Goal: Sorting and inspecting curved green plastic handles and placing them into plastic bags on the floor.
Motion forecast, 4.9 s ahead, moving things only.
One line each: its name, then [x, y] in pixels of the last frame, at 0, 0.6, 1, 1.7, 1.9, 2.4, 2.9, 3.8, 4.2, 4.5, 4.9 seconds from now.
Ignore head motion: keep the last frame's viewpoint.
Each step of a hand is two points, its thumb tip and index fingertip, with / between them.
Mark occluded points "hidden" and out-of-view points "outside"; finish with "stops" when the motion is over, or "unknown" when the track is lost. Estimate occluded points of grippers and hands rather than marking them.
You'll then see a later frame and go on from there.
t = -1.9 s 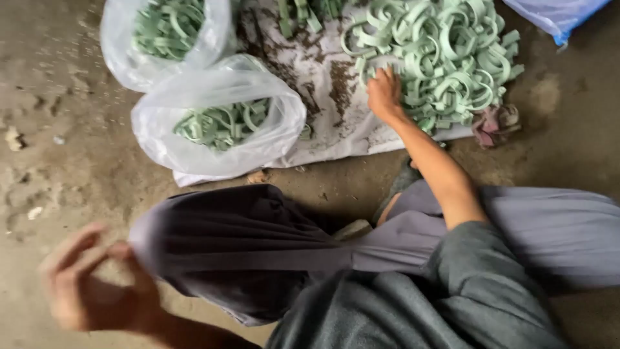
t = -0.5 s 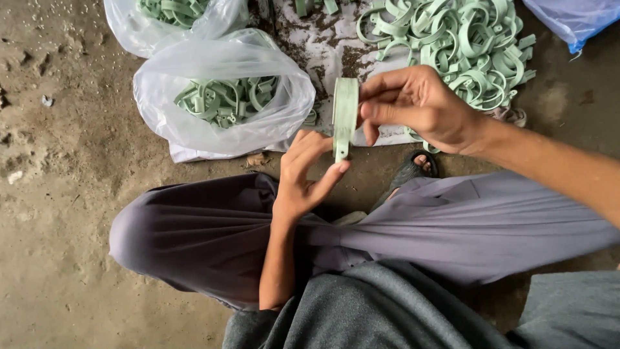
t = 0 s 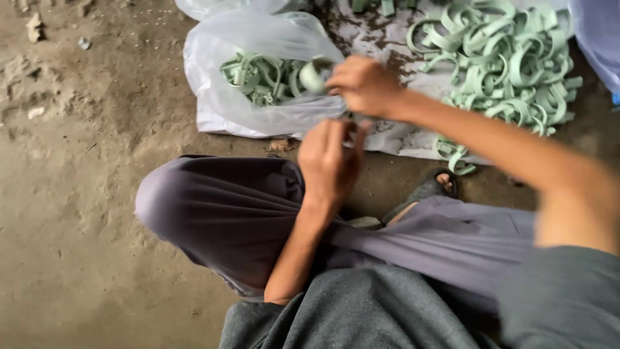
curved green plastic handle: [417, 31] [417, 31] [417, 31] [420, 5] [412, 51] [407, 96] [301, 82] hidden hidden hidden hidden
curved green plastic handle: hidden hidden hidden [434, 59] [434, 59] [434, 59] [434, 59] [434, 59] [435, 60] [434, 63] outside
left hand: [363, 123]/[353, 131] [374, 133]/[360, 145] [375, 122]/[377, 122] [378, 118]/[381, 102] [390, 125]/[376, 81] [401, 153]/[401, 143] [367, 131]/[350, 123] [381, 131]/[372, 128] [392, 130]/[384, 127] [390, 131]/[382, 128] [377, 126]/[368, 107]
right hand: [330, 89]/[331, 89] [296, 86]/[289, 81] [416, 56]/[420, 46] [433, 13]/[435, 14] [421, 60]/[425, 59] [408, 120]/[416, 120] [340, 96]/[328, 95] [422, 68]/[429, 65] [415, 71]/[421, 73] [408, 79]/[415, 81] [407, 37]/[403, 34]

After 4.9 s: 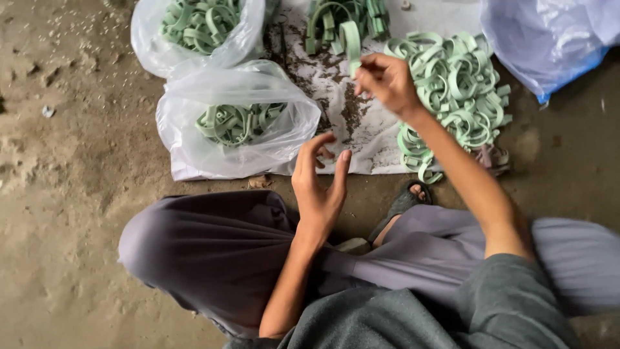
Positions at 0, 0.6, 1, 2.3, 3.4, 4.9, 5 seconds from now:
curved green plastic handle: [352, 43] [294, 141] [273, 143] [334, 167] [193, 21] hidden hidden
left hand: [344, 152]/[334, 137] [303, 166]/[302, 154] [301, 165]/[297, 155] [344, 197]/[335, 184] [268, 145]/[253, 133] [352, 123]/[351, 125] [352, 124]/[349, 126]
right hand: [357, 74]/[353, 72] [301, 174]/[306, 163] [312, 170]/[303, 154] [323, 129]/[323, 134] [200, 10]/[211, 20] [493, 121]/[490, 107] [513, 122]/[508, 114]

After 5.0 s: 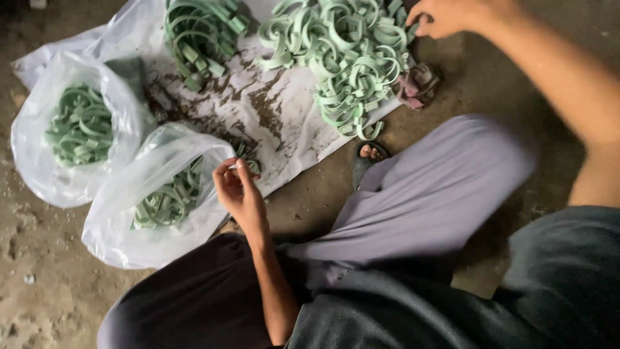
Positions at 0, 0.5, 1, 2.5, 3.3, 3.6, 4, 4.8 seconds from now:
curved green plastic handle: hidden [396, 63] [384, 53] [124, 132] hidden hidden hidden hidden
curved green plastic handle: hidden hidden hidden hidden hidden hidden [339, 27] [247, 168]
left hand: [239, 163]/[240, 164] [244, 159]/[240, 159] [276, 166]/[263, 150] [192, 213]/[193, 200] [211, 205]/[221, 207] [209, 201]/[224, 192] [221, 192]/[230, 196] [251, 228]/[232, 216]
right hand: [417, 31]/[409, 25] [400, 63]/[411, 72] [377, 37]/[381, 21] [138, 120]/[145, 123] [246, 53]/[245, 54] [366, 36]/[367, 28] [343, 35]/[346, 34] [228, 190]/[231, 192]

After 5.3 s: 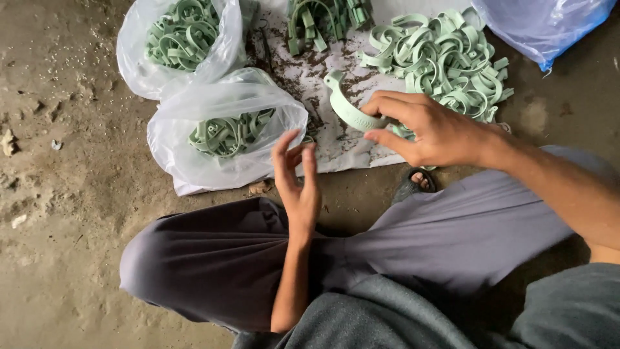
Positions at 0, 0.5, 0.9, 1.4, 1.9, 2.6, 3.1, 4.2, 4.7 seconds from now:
curved green plastic handle: [350, 111] [354, 141] [352, 151] [322, 113] [233, 127] [241, 139] hidden hidden hidden
translucent plastic bag of handles: [228, 131] [228, 131] [228, 131] [228, 131] [228, 131] [236, 136] [225, 136] [206, 127] [220, 138]
left hand: [307, 151]/[296, 128] [360, 188]/[345, 159] [365, 202]/[348, 175] [304, 156]/[277, 145] [322, 162]/[313, 150] [344, 169]/[339, 160] [79, 245]/[70, 247] [160, 175]/[136, 146] [180, 174]/[134, 142]
right hand: [367, 132]/[363, 126] [367, 111]/[348, 106] [363, 123]/[343, 120] [343, 121]/[336, 105] [234, 129]/[235, 111] [286, 121]/[279, 111] [271, 102]/[262, 96] [265, 84]/[251, 64] [212, 162]/[200, 124]

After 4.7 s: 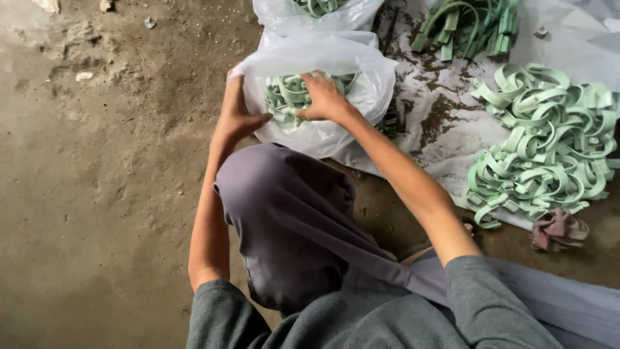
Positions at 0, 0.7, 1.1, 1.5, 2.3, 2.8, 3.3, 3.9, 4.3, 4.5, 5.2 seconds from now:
curved green plastic handle: hidden hidden [530, 143] [535, 116] [492, 143] [410, 36] hidden hidden hidden hidden hidden
curved green plastic handle: hidden hidden hidden hidden hidden hidden hidden hidden hidden [549, 106] [493, 138]
left hand: [270, 113]/[249, 61] [194, 127]/[205, 131] [404, 207]/[382, 208] [512, 188]/[505, 162] [481, 188]/[479, 178] [404, 122]/[382, 93] [386, 111]/[376, 92] [418, 122]/[401, 139] [426, 118]/[412, 136] [429, 122]/[416, 138] [471, 176]/[474, 144]
right hand: [295, 115]/[301, 73] [524, 151]/[517, 145] [518, 150]/[530, 150] [546, 103]/[543, 108] [514, 145]/[511, 142] [402, 63]/[408, 65] outside [541, 124]/[540, 123] [535, 103]/[560, 101] [538, 108]/[547, 114] [499, 141]/[503, 109]

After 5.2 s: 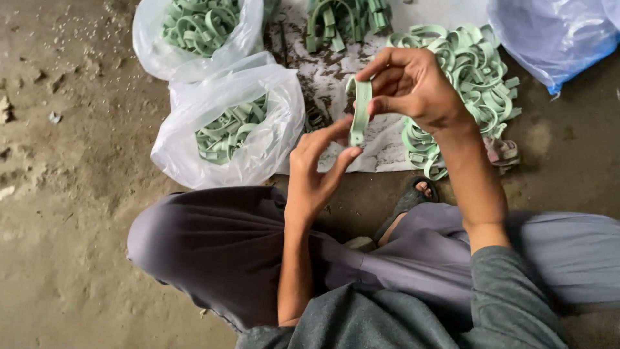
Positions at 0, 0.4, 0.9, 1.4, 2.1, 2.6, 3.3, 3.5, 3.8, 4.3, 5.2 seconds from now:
curved green plastic handle: [360, 109] [345, 128] [283, 51] hidden hidden hidden hidden hidden hidden hidden hidden
curved green plastic handle: hidden hidden hidden hidden [436, 71] [432, 54] [350, 109] [347, 106] [330, 127] [351, 131] [226, 30]
left hand: [358, 148]/[346, 120] [343, 165]/[340, 156] [286, 124]/[269, 110] [275, 114]/[263, 103] [327, 105]/[319, 93] [340, 112]/[332, 96] [354, 147]/[348, 136] [353, 147]/[346, 134] [345, 130]/[323, 113] [349, 171]/[342, 155] [251, 116]/[226, 107]
right hand: [367, 109]/[361, 81] [352, 124]/[346, 103] [284, 65]/[289, 41] [245, 35]/[241, 27] [422, 69]/[434, 68] [443, 40]/[440, 42] [358, 109]/[363, 114] [357, 119]/[355, 114] [341, 106]/[338, 85] [346, 92]/[337, 89] [223, 39]/[226, 32]

